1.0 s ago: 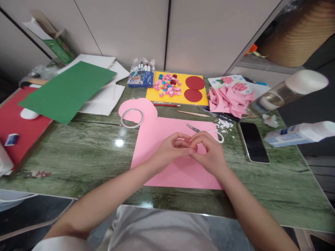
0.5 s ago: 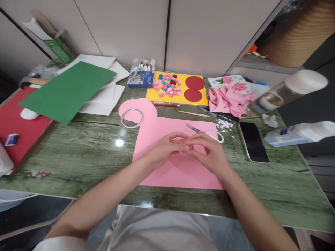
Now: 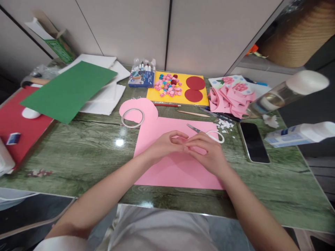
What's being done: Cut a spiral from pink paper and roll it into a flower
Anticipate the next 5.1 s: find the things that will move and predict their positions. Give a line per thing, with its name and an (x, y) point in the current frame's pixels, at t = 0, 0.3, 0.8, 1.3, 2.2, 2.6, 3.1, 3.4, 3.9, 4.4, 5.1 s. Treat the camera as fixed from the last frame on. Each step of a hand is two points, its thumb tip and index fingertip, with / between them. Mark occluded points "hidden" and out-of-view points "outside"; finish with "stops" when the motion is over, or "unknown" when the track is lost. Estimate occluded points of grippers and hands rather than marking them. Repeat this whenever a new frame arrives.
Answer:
left hand: (189, 150)/(188, 139) (193, 149)/(190, 139) (189, 150)/(187, 139) (190, 146)/(188, 136) (191, 146)/(187, 134) (194, 150)/(190, 139) (190, 150)/(187, 138) (190, 144)/(186, 135) stops
right hand: (186, 150)/(183, 147) (187, 147)/(189, 147) (187, 150)/(184, 144) (189, 145)/(188, 142) (189, 145)/(186, 141) (188, 146)/(193, 147) (187, 150)/(182, 144) (188, 146)/(186, 142) (187, 147)/(190, 146) (188, 146)/(185, 142) (187, 148)/(189, 146)

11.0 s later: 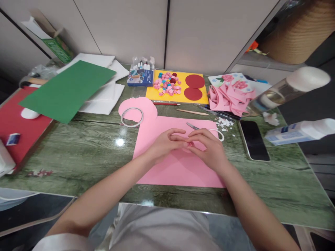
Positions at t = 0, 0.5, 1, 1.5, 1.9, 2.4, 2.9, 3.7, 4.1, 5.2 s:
pink paper spiral flower: (188, 146) (186, 149) (187, 147) (188, 146) (186, 148) (189, 143) (184, 152) (186, 147) (184, 151) (187, 146)
left hand: (188, 144)/(186, 133) (187, 149)/(188, 135) (188, 145)/(187, 134) (188, 146)/(186, 133) (187, 150)/(190, 137) (188, 143)/(184, 132) (185, 155)/(189, 142) (187, 147)/(186, 134) (187, 152)/(189, 141) (188, 147)/(187, 135)
right hand: (187, 146)/(187, 143) (187, 150)/(184, 143) (187, 147)/(185, 143) (187, 149)/(186, 143) (187, 150)/(181, 146) (189, 145)/(187, 141) (186, 156)/(180, 151) (188, 148)/(183, 141) (185, 153)/(182, 149) (187, 148)/(184, 145)

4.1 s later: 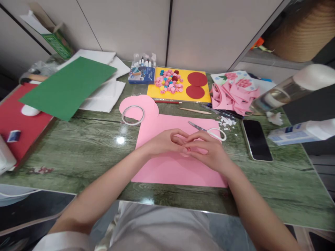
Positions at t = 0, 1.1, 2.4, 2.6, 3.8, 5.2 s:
pink paper spiral flower: (186, 150) (189, 145) (191, 142) (189, 142) (188, 139) (186, 139)
left hand: (189, 151)/(191, 140) (190, 146)/(189, 134) (191, 145)/(189, 134) (191, 145)/(187, 133) (192, 142)/(185, 130) (188, 139)/(184, 128)
right hand: (187, 152)/(183, 148) (189, 147)/(186, 144) (190, 146)/(190, 141) (190, 147)/(191, 140) (189, 141)/(190, 141) (196, 137)/(195, 137)

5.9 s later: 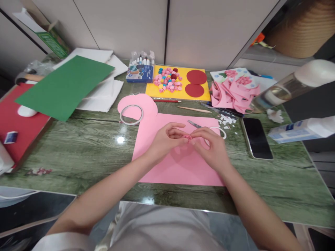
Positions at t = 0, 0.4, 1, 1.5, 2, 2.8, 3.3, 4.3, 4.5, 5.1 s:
pink paper spiral flower: (188, 139) (187, 137) (189, 138) (189, 139) (188, 139) (187, 139) (188, 139) (186, 143) (186, 148) (189, 142)
left hand: (189, 140)/(185, 127) (190, 139)/(184, 125) (189, 141)/(186, 126) (190, 141)/(187, 126) (190, 140)/(185, 125) (191, 140)/(184, 128) (190, 140)/(184, 127) (188, 140)/(186, 130) (189, 146)/(189, 135) (190, 141)/(187, 133)
right hand: (191, 140)/(189, 141) (190, 140)/(189, 139) (194, 140)/(190, 140) (193, 142)/(190, 141) (190, 141)/(189, 140) (189, 140)/(189, 140) (191, 139)/(191, 139) (188, 144)/(185, 137) (188, 149)/(185, 142) (189, 144)/(187, 138)

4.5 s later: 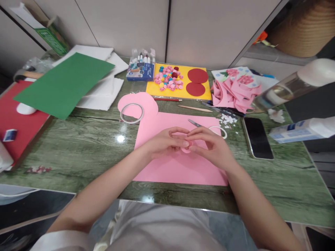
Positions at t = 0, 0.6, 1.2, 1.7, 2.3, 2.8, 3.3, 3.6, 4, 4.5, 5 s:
pink paper spiral flower: (186, 147) (190, 141) (185, 150) (191, 141) (188, 152) (190, 144) (191, 142) (190, 144) (190, 143) (189, 141) (189, 140)
left hand: (190, 145)/(189, 134) (190, 141)/(187, 132) (189, 152)/(191, 138) (191, 142)/(187, 132) (190, 154)/(193, 140) (192, 146)/(190, 132) (188, 143)/(189, 123) (188, 147)/(190, 121) (187, 145)/(189, 121) (188, 142)/(190, 122) (187, 139)/(188, 121)
right hand: (188, 148)/(185, 141) (190, 143)/(188, 138) (188, 151)/(185, 147) (191, 143)/(190, 138) (189, 157)/(185, 149) (191, 148)/(190, 143) (198, 138)/(197, 136) (193, 146)/(195, 140) (192, 147)/(193, 143) (193, 142)/(193, 141) (192, 143)/(192, 141)

